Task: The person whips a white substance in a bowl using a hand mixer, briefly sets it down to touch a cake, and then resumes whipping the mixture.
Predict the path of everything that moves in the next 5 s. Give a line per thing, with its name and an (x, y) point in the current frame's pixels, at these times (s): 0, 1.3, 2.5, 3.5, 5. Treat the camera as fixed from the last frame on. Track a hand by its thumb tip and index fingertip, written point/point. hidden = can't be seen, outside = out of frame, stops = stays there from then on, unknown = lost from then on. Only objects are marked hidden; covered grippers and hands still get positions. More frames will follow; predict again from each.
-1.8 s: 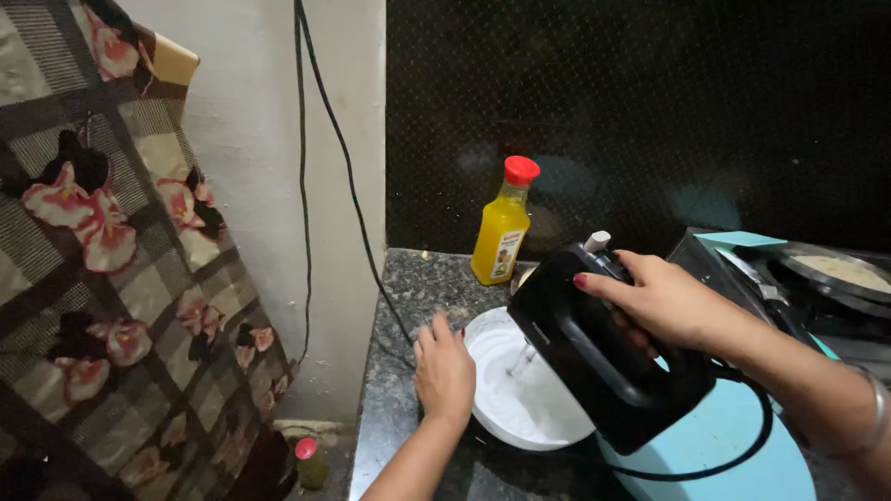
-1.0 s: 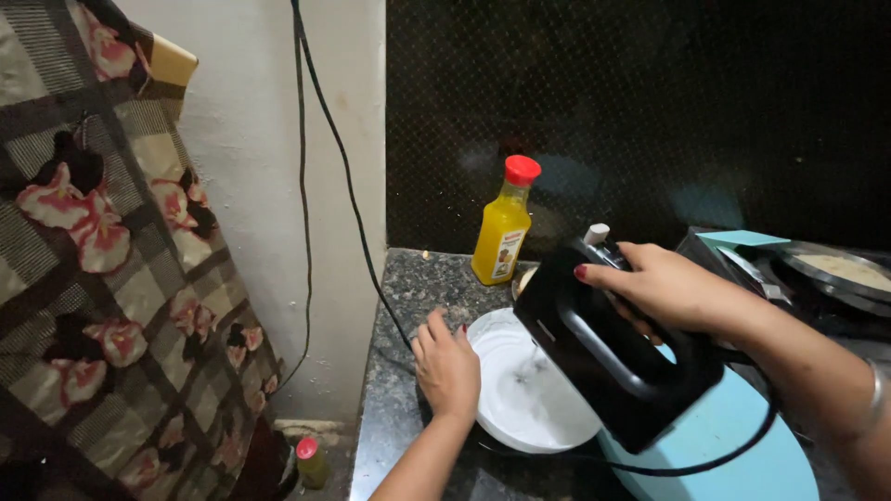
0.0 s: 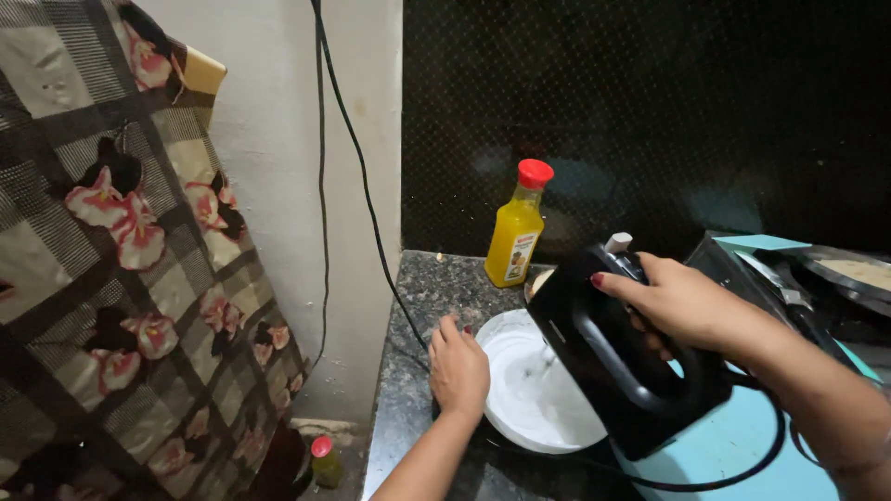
black electric hand mixer: (626, 351) (600, 371) (587, 366) (595, 334) (607, 360)
left hand: (467, 332)/(454, 320) (632, 361)/(642, 281) (594, 365)/(623, 304) (609, 306)/(635, 270) (619, 351)/(640, 299)
right hand: (594, 279)/(625, 300) (694, 289)/(667, 295) (665, 386)/(676, 368) stops

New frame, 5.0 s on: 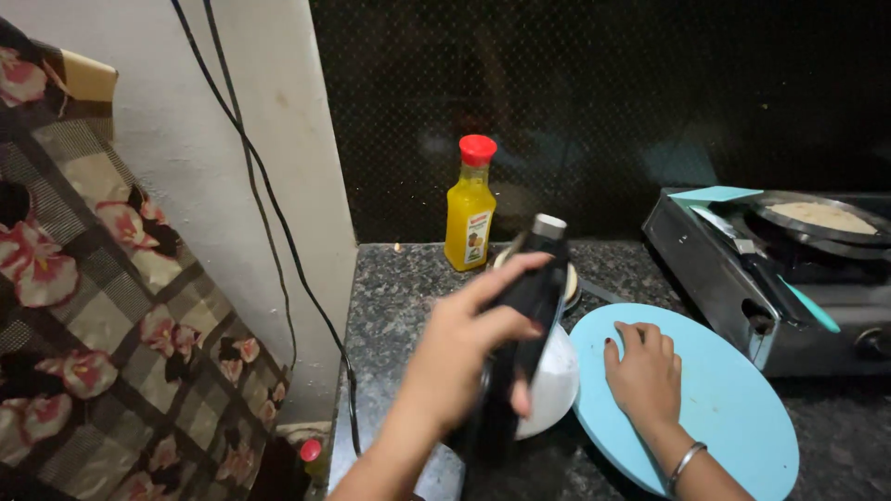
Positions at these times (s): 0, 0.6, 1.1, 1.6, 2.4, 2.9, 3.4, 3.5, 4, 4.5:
black electric hand mixer: (518, 341) (517, 343) (545, 339) (582, 339) (619, 325) (613, 328) (612, 327) (581, 328) (586, 338) (553, 319)
left hand: (526, 330)/(547, 271) (528, 334)/(557, 270) (581, 325)/(573, 247) (576, 288)/(556, 263) (423, 318)/(410, 297) (420, 319)/(401, 296) (422, 317)/(401, 288) (420, 318)/(398, 288) (421, 318)/(402, 289) (422, 313)/(406, 288)
right hand: (609, 344)/(619, 325) (609, 344)/(620, 326) (642, 303)/(641, 299) (557, 241)/(559, 291) (574, 272)/(625, 284) (555, 286)/(578, 276) (562, 288)/(583, 280) (548, 295)/(558, 280) (539, 282)/(587, 303) (501, 262)/(552, 280)

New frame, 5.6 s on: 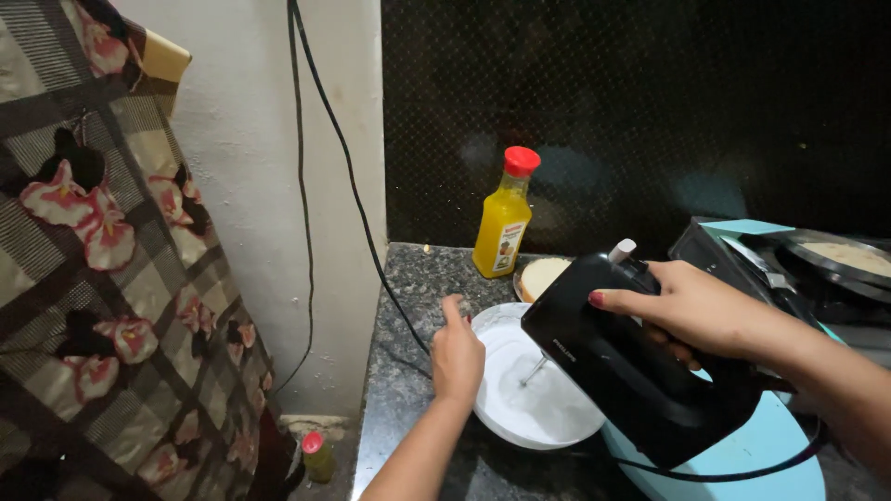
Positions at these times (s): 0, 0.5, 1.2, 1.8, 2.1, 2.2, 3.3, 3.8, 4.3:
black electric hand mixer: (638, 356) (615, 343) (658, 360) (610, 329) (625, 350) (634, 356) (625, 332) (651, 361) (639, 348)
left hand: (466, 321)/(457, 298) (462, 323)/(468, 308) (461, 329)/(477, 308) (466, 327)/(481, 309) (467, 329)/(481, 310) (466, 329)/(480, 310) (471, 330)/(482, 311) (468, 332)/(479, 311) (473, 316)/(462, 302)
right hand: (590, 299)/(636, 321) (571, 282)/(623, 308) (612, 295)/(663, 329) (559, 271)/(590, 284) (570, 295)/(601, 304) (581, 299)/(617, 318) (577, 271)/(610, 292) (589, 309)/(620, 316) (601, 297)/(627, 300)

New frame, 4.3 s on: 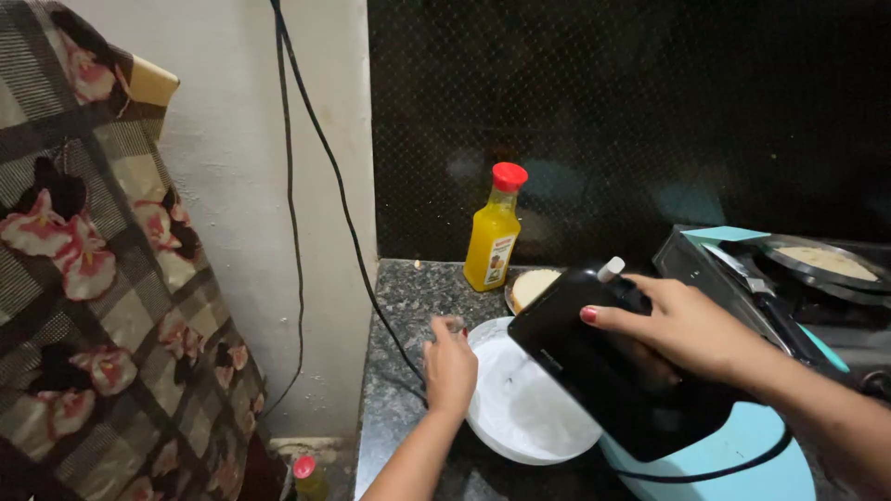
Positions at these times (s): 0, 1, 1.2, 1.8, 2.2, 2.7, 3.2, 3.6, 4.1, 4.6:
black electric hand mixer: (622, 362) (652, 362) (633, 374) (654, 378) (643, 376) (638, 371) (625, 369) (623, 358) (619, 359) (634, 367)
right hand: (584, 313)/(609, 314) (620, 321)/(631, 303) (604, 322)/(619, 322) (619, 334)/(629, 323) (600, 336)/(608, 322) (584, 315)/(623, 329) (574, 312)/(608, 321) (576, 300)/(619, 323) (568, 303)/(609, 325) (581, 308)/(632, 331)

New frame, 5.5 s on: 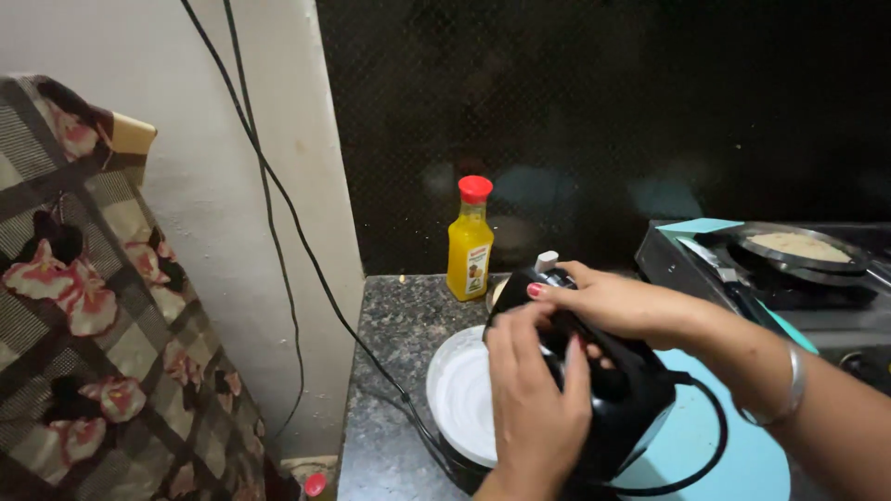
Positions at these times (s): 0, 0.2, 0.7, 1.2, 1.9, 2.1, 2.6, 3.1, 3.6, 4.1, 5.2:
black electric hand mixer: (592, 373) (597, 364) (589, 355) (570, 347) (529, 355) (536, 336) (588, 378) (545, 342) (572, 375) (562, 343) (590, 350)
left hand: (574, 342)/(548, 304) (611, 340)/(573, 306) (604, 356)/(595, 299) (560, 326)/(572, 281) (506, 331)/(520, 286) (518, 305)/(531, 266) (574, 366)/(580, 313) (532, 310)/(545, 272) (554, 358)/(568, 310) (561, 310)/(572, 270) (660, 306)/(579, 262)
right hand: (526, 288)/(540, 279) (548, 281)/(538, 273) (603, 236)/(588, 284) (612, 339)/(603, 334) (612, 344)/(602, 344) (614, 344)/(602, 347) (614, 347)/(602, 347) (611, 348)/(599, 350) (611, 350)/(601, 352) (610, 349)/(598, 351) (579, 246)/(555, 285)

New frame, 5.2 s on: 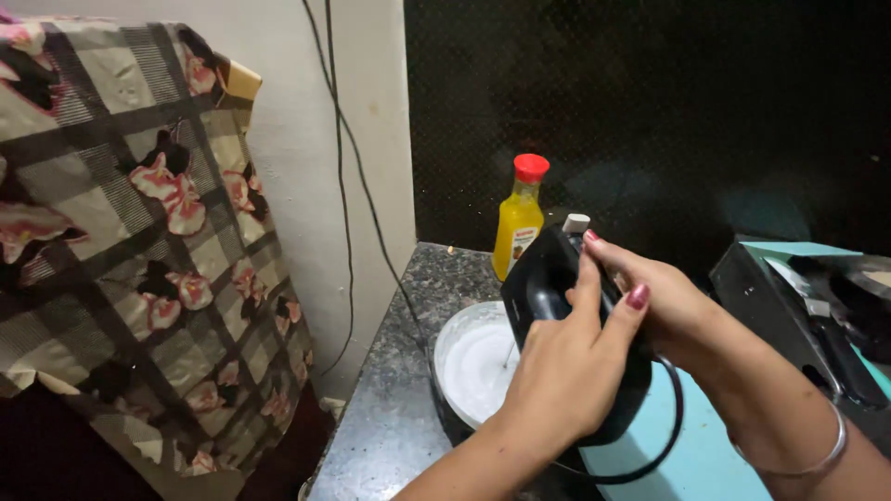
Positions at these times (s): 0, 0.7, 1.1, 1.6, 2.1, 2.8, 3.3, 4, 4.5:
black electric hand mixer: (574, 334) (574, 334) (624, 349) (612, 357) (588, 360) (595, 361) (613, 359) (598, 359) (627, 368)
left hand: (636, 294)/(579, 246) (437, 329)/(442, 324) (437, 327)/(445, 324) (435, 330)/(440, 315) (432, 332)/(428, 304) stops
right hand: (593, 235)/(564, 270) (547, 283)/(565, 298) (575, 288)/(599, 297) (577, 302)/(589, 304) (566, 305)/(578, 303) (577, 317)/(594, 323) (588, 314)/(616, 327) (567, 306)/(603, 327) (595, 305)/(629, 332)

